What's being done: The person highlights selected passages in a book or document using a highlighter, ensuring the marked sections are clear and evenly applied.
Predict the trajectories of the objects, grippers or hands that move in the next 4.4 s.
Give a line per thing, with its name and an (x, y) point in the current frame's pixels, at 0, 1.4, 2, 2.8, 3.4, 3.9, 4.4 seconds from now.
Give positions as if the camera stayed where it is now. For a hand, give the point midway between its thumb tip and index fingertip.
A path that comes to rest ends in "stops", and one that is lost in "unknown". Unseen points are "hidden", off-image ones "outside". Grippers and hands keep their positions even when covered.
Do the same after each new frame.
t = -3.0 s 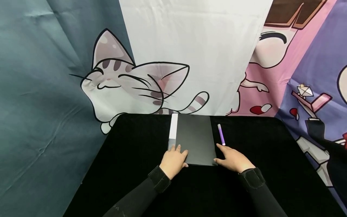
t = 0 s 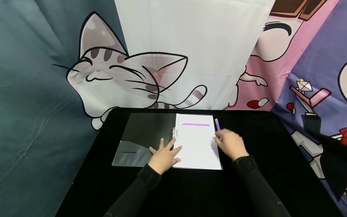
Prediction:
purple highlighter: (219, 128) (219, 127) (219, 127) (198, 129) (207, 130) (208, 130) (232, 122)
translucent highlighter cap: (216, 121) (216, 120) (212, 122) (202, 129) (193, 135) hidden hidden
left hand: (178, 153) (178, 152) (177, 151) (187, 138) (188, 140) (188, 141) (181, 145)
right hand: (210, 139) (217, 131) (218, 130) (200, 126) (192, 134) (194, 134) (220, 124)

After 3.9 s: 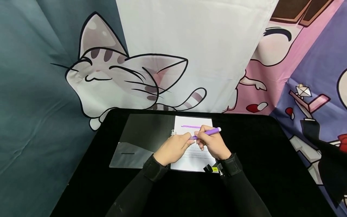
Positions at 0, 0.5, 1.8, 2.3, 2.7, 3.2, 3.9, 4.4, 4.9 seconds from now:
purple highlighter: (207, 133) (231, 126) (218, 125) (201, 122) (193, 123) stops
left hand: (186, 143) (179, 147) (182, 160) (183, 152) stops
right hand: (193, 136) (219, 127) (205, 122) (191, 123) (185, 125) stops

